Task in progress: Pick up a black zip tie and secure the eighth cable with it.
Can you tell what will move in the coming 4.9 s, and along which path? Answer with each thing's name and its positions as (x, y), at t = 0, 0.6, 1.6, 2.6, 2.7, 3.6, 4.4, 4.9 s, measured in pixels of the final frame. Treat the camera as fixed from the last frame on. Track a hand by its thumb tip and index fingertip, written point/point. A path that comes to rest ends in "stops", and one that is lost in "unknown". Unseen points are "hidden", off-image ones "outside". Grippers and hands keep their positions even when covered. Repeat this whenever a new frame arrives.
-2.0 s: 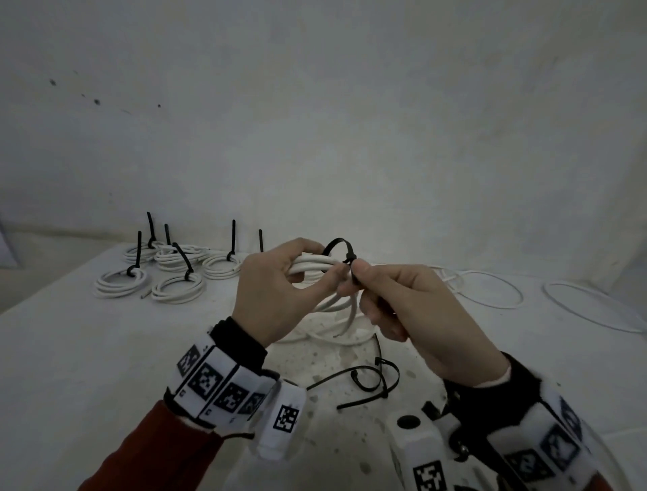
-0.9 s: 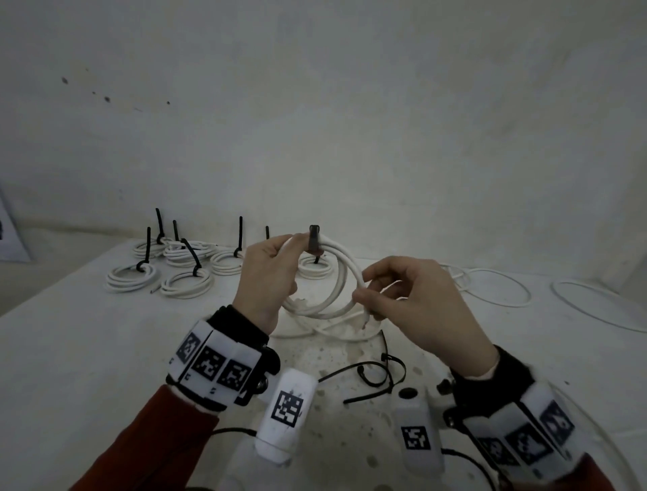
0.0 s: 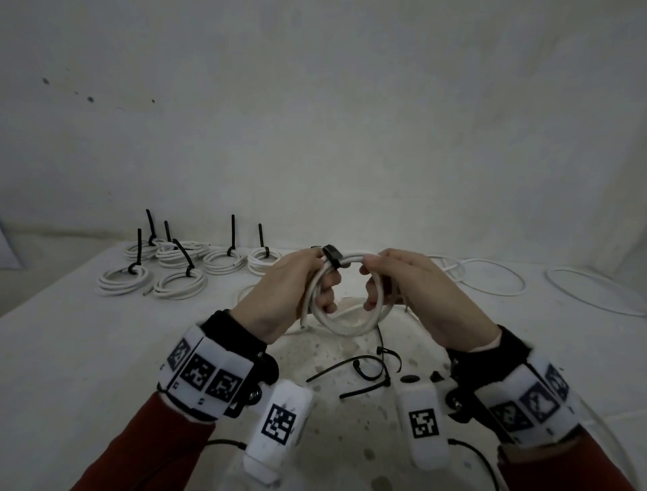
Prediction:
white cable: (347, 294) (351, 302) (345, 284) (345, 274) (346, 274) (347, 270) (356, 261) (359, 258)
black zip tie: (333, 255) (338, 260) (326, 240) (321, 232) (319, 231) (324, 228) (341, 207) (334, 221)
left hand: (324, 258)/(346, 273) (334, 226)/(338, 288) (322, 238)/(335, 265) (315, 234)/(328, 259) (314, 232)/(327, 259) (314, 232)/(329, 258) (329, 245)/(353, 232) (333, 270)/(343, 239)
right hand: (362, 261)/(362, 278) (371, 245)/(374, 275) (386, 259)/(368, 265) (372, 285)/(373, 270) (377, 295)/(372, 267) (341, 273)/(357, 269) (381, 251)/(357, 254) (373, 251)/(359, 250)

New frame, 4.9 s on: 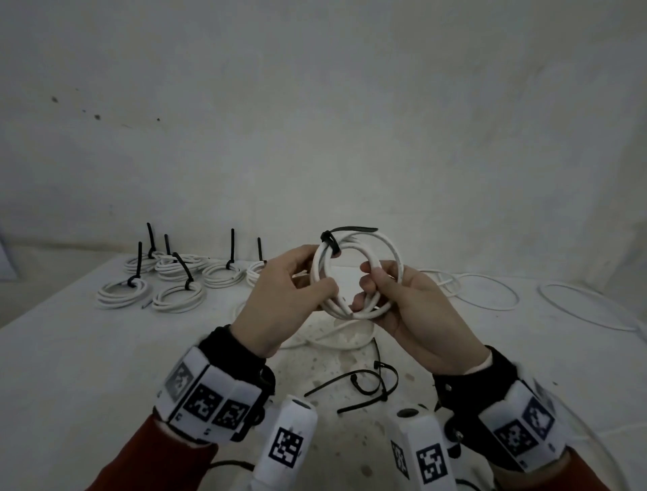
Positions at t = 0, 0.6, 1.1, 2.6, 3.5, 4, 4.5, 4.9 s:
white cable: (357, 273) (338, 298) (334, 304) (206, 295) (214, 302) (209, 292) (211, 289) (208, 297)
black zip tie: (333, 237) (323, 256) (336, 258) (212, 269) (222, 275) (218, 267) (223, 261) (222, 267)
left hand: (332, 284)/(341, 254) (312, 269)/(328, 269) (323, 265)/(341, 278) (219, 310)/(203, 286) (220, 315)/(218, 309) (206, 311)/(197, 295) (200, 296)/(208, 298) (194, 305)/(200, 300)
right hand: (371, 266)/(357, 265) (355, 274)/(340, 280) (370, 259)/(347, 274) (242, 289)/(243, 301) (233, 303)/(246, 300) (243, 288)/(246, 289) (244, 291)/(243, 290) (239, 296)/(243, 294)

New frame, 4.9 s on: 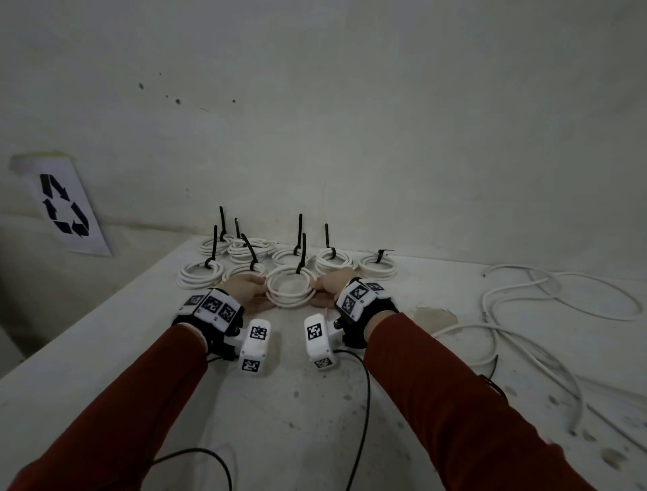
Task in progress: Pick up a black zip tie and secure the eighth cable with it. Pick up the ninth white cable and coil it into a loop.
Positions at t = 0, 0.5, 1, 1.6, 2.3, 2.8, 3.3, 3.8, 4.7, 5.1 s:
white cable: (289, 286) (289, 291) (273, 292) (249, 293) stops
black zip tie: (302, 256) (300, 266) (283, 265) (258, 264) (258, 264) (258, 264) (258, 264) (258, 264) hidden hidden
white cable: (370, 335) (370, 335) (370, 335) (420, 355) (472, 238) (465, 253) (459, 230) (562, 154) (498, 196) (581, 143)
left hand: (267, 290)/(271, 286) (263, 293)/(264, 291) (322, 291)/(324, 289) (384, 351)/(383, 340) (317, 187)/(322, 183) (315, 246)/(314, 257) (453, 258)/(406, 222) (399, 228)/(400, 249) (452, 200)/(416, 203) (388, 91)/(405, 88)
right hand: (310, 284)/(312, 281) (321, 273)/(323, 279) (364, 285)/(366, 284) (431, 350)/(434, 344) (558, 217)/(555, 240) (601, 175)/(585, 178) (541, 173)/(519, 169) outside (474, 187)/(454, 228) (590, 137)/(626, 214)

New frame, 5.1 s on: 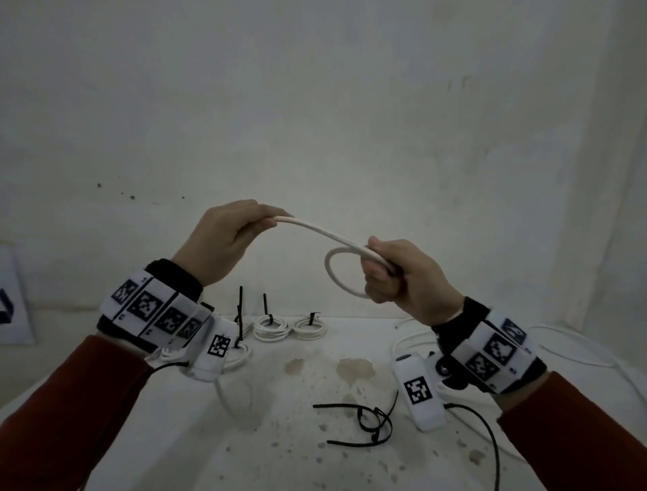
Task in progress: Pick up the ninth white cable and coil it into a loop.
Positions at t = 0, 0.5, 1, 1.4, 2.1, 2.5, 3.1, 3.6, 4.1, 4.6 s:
white cable: (339, 246) (401, 213) (376, 292) (346, 280) (348, 290) (400, 261) (428, 291) (367, 294) (352, 312) (350, 351)
left hand: (272, 214)/(288, 209) (302, 291)/(323, 265) (300, 279)/(327, 277) (325, 252)/(335, 248) (338, 241)/(341, 275) (336, 274)/(341, 290) (308, 335)/(332, 330) (327, 303)/(343, 305) (330, 278)/(349, 286) (330, 317)/(340, 346)
right hand: (370, 237)/(386, 274) (480, 196)/(475, 208) (381, 239)/(379, 251) (372, 244)/(356, 293) (365, 250)/(354, 291) (431, 228)/(447, 257) (474, 228)/(467, 235) (356, 295)/(356, 312) (377, 270)/(370, 330) (373, 313)/(376, 350)

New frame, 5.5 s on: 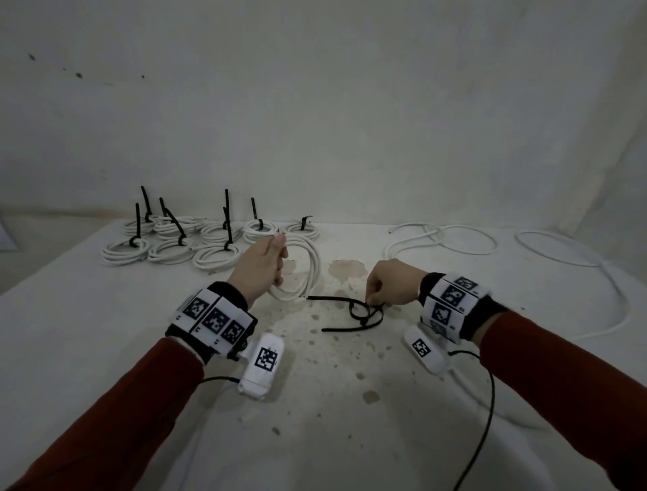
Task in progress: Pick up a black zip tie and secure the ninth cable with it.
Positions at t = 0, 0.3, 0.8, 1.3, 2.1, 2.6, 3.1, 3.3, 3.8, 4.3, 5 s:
white cable: (297, 268) (287, 257) (296, 258) (332, 243) (363, 256) (359, 245) (359, 244) (356, 249) (350, 250) (356, 249) (312, 208)
black zip tie: (361, 327) (361, 332) (373, 325) (334, 245) (363, 205) (349, 208) (347, 206) (341, 207) (340, 213) (350, 213) (333, 203)
left hand: (279, 233)/(285, 255) (270, 222)/(277, 244) (280, 223)/(286, 248) (312, 209)/(316, 236) (365, 238)/(361, 253) (348, 217)/(336, 253) (348, 209)/(345, 252) (337, 211)/(347, 247) (344, 222)/(337, 246) (349, 225)/(340, 243) (337, 217)/(333, 210)
right hand: (367, 299)/(371, 301) (368, 300)/(373, 295) (382, 293)/(389, 291) (358, 239)/(368, 239) (374, 187)/(368, 190) (359, 218)/(361, 207) (357, 219)/(354, 207) (357, 214)/(349, 203) (349, 221)/(368, 204) (359, 213)/(388, 174) (342, 212)/(333, 238)

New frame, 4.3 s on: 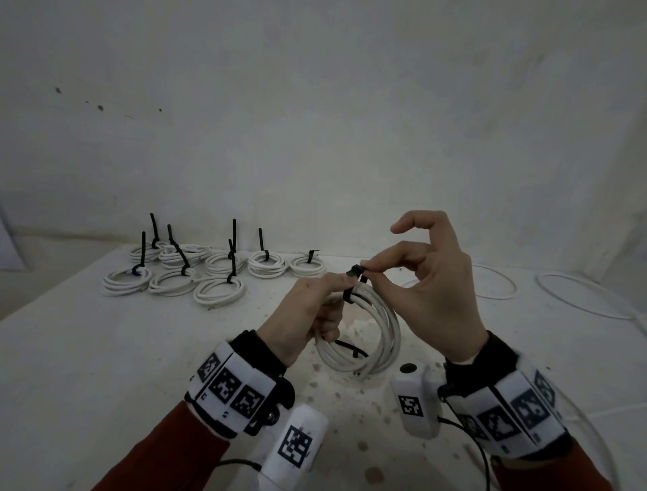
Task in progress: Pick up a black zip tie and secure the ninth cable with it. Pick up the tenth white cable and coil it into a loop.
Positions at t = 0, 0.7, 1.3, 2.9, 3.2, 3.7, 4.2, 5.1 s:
white cable: (359, 329) (311, 271) (304, 277) (264, 297) (266, 303) stops
black zip tie: (355, 274) (338, 257) (320, 271) (267, 270) (269, 271) (269, 271) (269, 271) hidden
long white cable: (617, 317) (617, 317) (617, 317) (617, 317) (617, 317) (462, 361) (479, 311) (450, 160)
left hand: (354, 282)/(344, 300) (342, 270)/(338, 260) (311, 251)/(314, 263) (254, 302)/(249, 296) (261, 291)/(251, 301) (382, 279)/(385, 279) (444, 297)/(447, 291) (302, 195)/(302, 194)
right hand: (366, 267)/(399, 231) (348, 266)/(337, 293) (321, 293)/(321, 321) (280, 285)/(283, 288) (290, 288)/(298, 291) (443, 372)/(467, 365) (458, 300)/(461, 308) (588, 185)/(569, 205)

